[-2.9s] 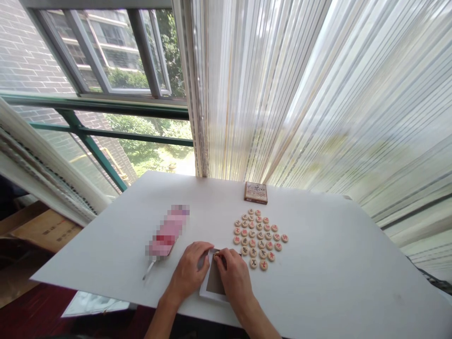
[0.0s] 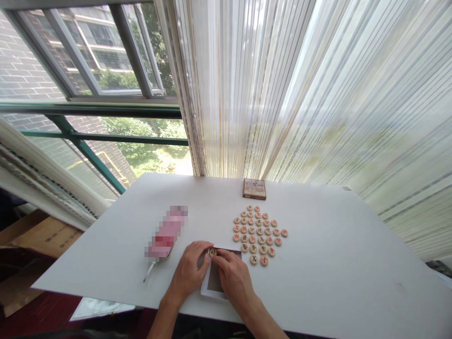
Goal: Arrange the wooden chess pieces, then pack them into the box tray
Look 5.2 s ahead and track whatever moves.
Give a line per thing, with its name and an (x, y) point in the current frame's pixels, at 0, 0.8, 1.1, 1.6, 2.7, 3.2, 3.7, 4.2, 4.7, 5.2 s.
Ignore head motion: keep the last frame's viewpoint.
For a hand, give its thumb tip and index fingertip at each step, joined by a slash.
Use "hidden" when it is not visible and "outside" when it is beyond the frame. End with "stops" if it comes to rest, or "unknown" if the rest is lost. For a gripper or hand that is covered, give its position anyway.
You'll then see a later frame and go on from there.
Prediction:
round wooden chess piece, black character: (254, 259) (254, 259) (254, 259) (253, 267) (271, 259) (279, 256) (277, 256) (262, 254) (256, 255) (252, 260)
right hand: (222, 262)/(210, 256) (269, 266)/(260, 256) (263, 274)/(252, 262) (262, 277)/(253, 267) (272, 266)/(268, 254) (278, 261)/(277, 250) (279, 260)/(276, 252) (263, 261)/(261, 248) (257, 262)/(255, 250) (252, 264)/(249, 261)

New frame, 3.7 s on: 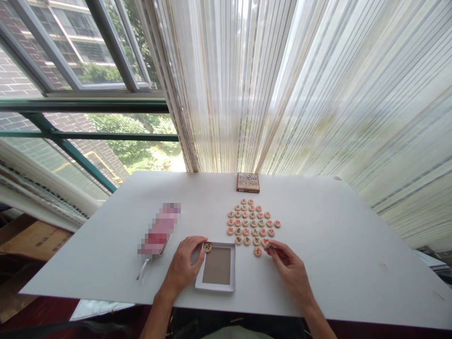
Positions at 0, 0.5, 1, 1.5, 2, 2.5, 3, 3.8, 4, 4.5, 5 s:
round wooden chess piece, black character: (269, 247) (255, 245) (248, 247) (244, 252) (242, 254) (242, 255) (241, 257) (231, 253) (225, 250) (217, 247) (216, 247)
right hand: (271, 250)/(269, 243) (255, 252)/(254, 239) (249, 253)/(247, 242) (244, 256)/(241, 253) (241, 259)/(240, 250) (241, 260)/(241, 249) (244, 261)/(239, 257) (233, 256)/(230, 250) (228, 253)/(224, 249) (219, 248)/(215, 250) (219, 247)/(218, 250)

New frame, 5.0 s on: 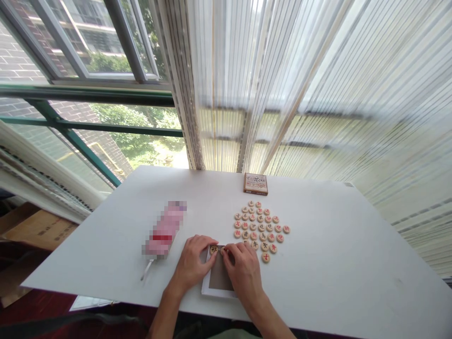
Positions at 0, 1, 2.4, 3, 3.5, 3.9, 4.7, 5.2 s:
right hand: (226, 250)/(225, 254) (229, 256)/(223, 255) (226, 256)/(221, 255) (227, 258)/(222, 256) stops

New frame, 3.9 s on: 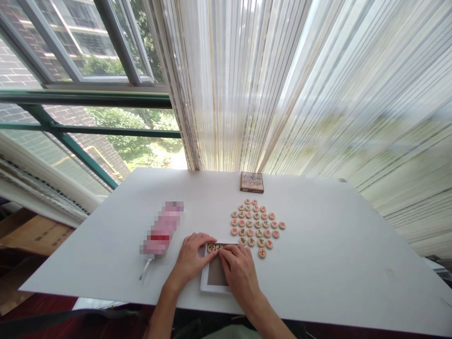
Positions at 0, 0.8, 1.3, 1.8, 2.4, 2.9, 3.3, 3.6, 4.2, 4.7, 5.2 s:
left hand: (216, 250)/(217, 243) (216, 250)/(216, 242) (216, 249)/(216, 242) (208, 238)/(211, 237) (223, 208)/(223, 205) (241, 201)/(241, 198) (251, 208)/(252, 204) (257, 224)/(261, 219) (250, 243)/(248, 241) (248, 244)/(248, 243) (248, 244)/(246, 244)
right hand: (223, 254)/(217, 253) (223, 256)/(217, 253) (225, 256)/(218, 252) (256, 266)/(249, 259) (284, 254)/(279, 246) (288, 254)/(283, 246) (289, 253)/(284, 246) (288, 253)/(282, 247) stops

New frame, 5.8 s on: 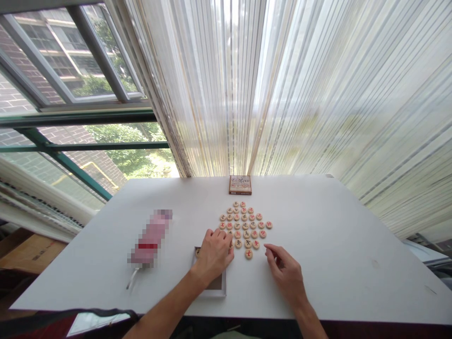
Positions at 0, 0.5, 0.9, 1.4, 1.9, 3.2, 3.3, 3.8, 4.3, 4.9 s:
round wooden chess piece, black character: (232, 244) (234, 246) (248, 257) (263, 251) (266, 246) (268, 244) (268, 244) (266, 245) (267, 248) (242, 256)
left hand: (232, 245)/(231, 245) (234, 248)/(235, 248) (247, 261)/(248, 259) (210, 236)/(211, 237) (191, 238)/(193, 238) (193, 251)/(198, 245) (197, 253)/(200, 244) (206, 258)/(209, 247) stops
right hand: (269, 252)/(264, 247) (267, 253)/(263, 247) (253, 257)/(248, 251) (266, 250)/(261, 246) (266, 249)/(267, 240) (270, 247)/(267, 237) (268, 248)/(266, 237) (266, 251)/(266, 240) (265, 253)/(265, 243) (242, 260)/(241, 250)

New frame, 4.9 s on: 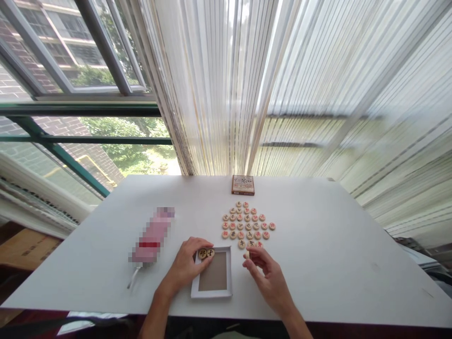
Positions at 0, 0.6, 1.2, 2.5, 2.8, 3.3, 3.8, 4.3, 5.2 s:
round wooden chess piece, black character: (247, 256) (234, 261) (227, 259) (216, 253) (221, 262) (220, 258) (219, 254) stops
left hand: (210, 256)/(213, 247) (204, 246)/(207, 238) (226, 262)/(227, 259) (218, 256)/(216, 253) (221, 264)/(223, 265) (219, 260)/(222, 256) (217, 259)/(219, 251) (217, 257)/(219, 245) (207, 259)/(211, 246)
right hand: (249, 261)/(247, 250) (233, 267)/(231, 256) (228, 266)/(223, 254) (233, 271)/(229, 269) (233, 271)/(228, 269) (231, 273)/(225, 274) (231, 273)/(226, 274) (231, 274)/(225, 275) (220, 278)/(211, 273)

